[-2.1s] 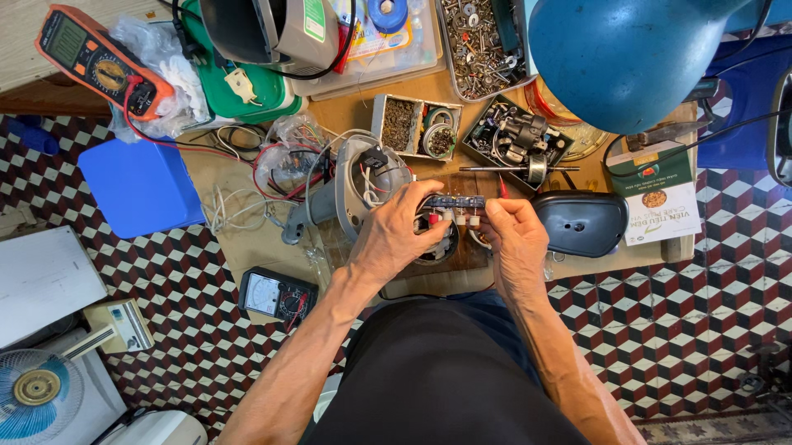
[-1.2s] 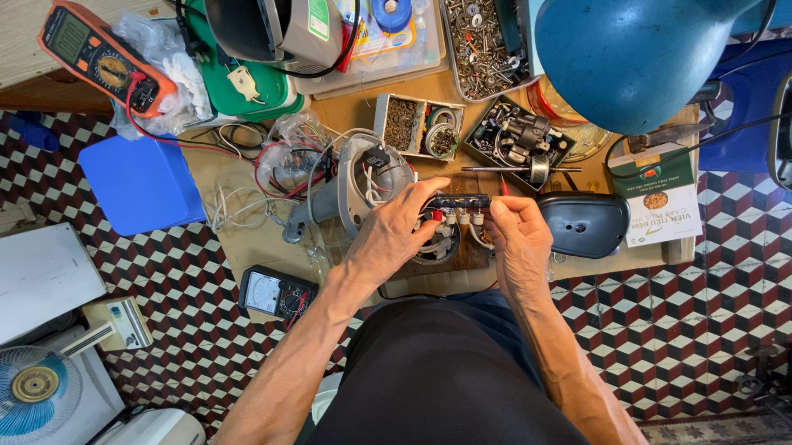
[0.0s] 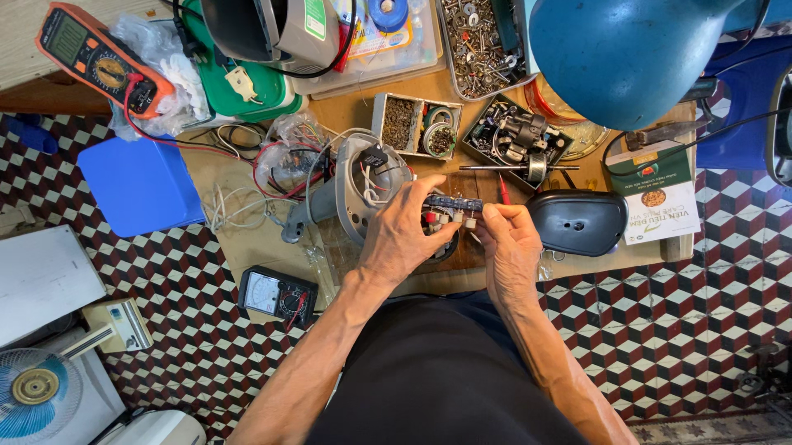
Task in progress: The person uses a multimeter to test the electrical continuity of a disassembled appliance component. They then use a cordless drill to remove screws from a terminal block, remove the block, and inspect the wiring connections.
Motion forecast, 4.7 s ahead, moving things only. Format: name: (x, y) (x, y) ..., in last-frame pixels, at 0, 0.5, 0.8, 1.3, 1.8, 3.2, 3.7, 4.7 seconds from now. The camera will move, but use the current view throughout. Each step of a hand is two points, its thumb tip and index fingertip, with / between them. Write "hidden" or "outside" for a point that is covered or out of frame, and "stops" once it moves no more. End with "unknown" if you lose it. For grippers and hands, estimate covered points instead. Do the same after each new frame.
left hand: (454, 223)/(438, 178) (454, 224)/(437, 182) (451, 222)/(440, 192) (452, 223)/(445, 200) (454, 222)/(449, 198) (452, 227)/(445, 208) (447, 233)/(447, 191) (428, 220)/(424, 192)
right hand: (493, 210)/(492, 208) (493, 207)/(492, 201) (494, 207)/(493, 196) (497, 204)/(496, 191) (499, 203)/(498, 190) (495, 215)/(501, 186) (494, 217)/(500, 189) (489, 214)/(480, 194)

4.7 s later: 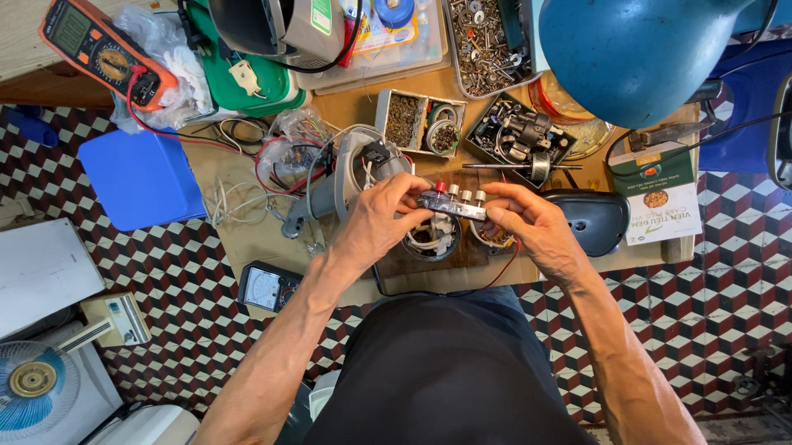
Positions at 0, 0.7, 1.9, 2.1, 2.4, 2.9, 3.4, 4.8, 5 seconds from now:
left hand: (431, 216)/(427, 188) (426, 209)/(422, 189) (428, 216)/(427, 196) (429, 214)/(426, 196) (431, 220)/(426, 199) (433, 232)/(438, 195) (435, 227)/(440, 193) (434, 237)/(452, 196) (433, 231)/(453, 196)
right hand: (492, 212)/(484, 191) (495, 212)/(482, 195) (483, 218)/(469, 198) (484, 215)/(474, 189) (495, 205)/(489, 183) (488, 210)/(485, 186) (491, 206)/(487, 183) (485, 211)/(481, 176) (486, 211)/(482, 178)

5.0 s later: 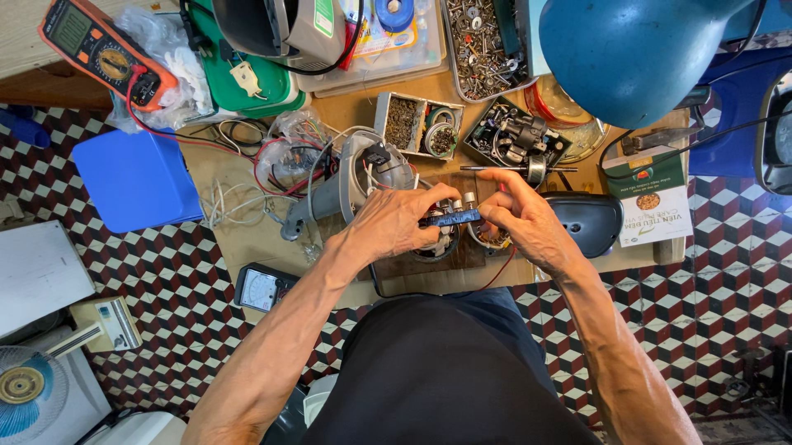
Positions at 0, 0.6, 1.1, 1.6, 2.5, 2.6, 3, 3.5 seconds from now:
push-button switch block with red and white buttons: (452, 216) (459, 208) (468, 194) stops
left hand: (434, 230)/(453, 195) (441, 223)/(445, 185) (447, 210)/(450, 177) (448, 209)/(448, 182) (441, 202)/(449, 178) (442, 201)/(449, 179) (443, 198)/(451, 176) (445, 196)/(450, 175)
right hand: (486, 209)/(481, 178) (495, 202)/(493, 171) (508, 184)/(500, 185) (508, 189)/(498, 184) (505, 192)/(493, 187) stops

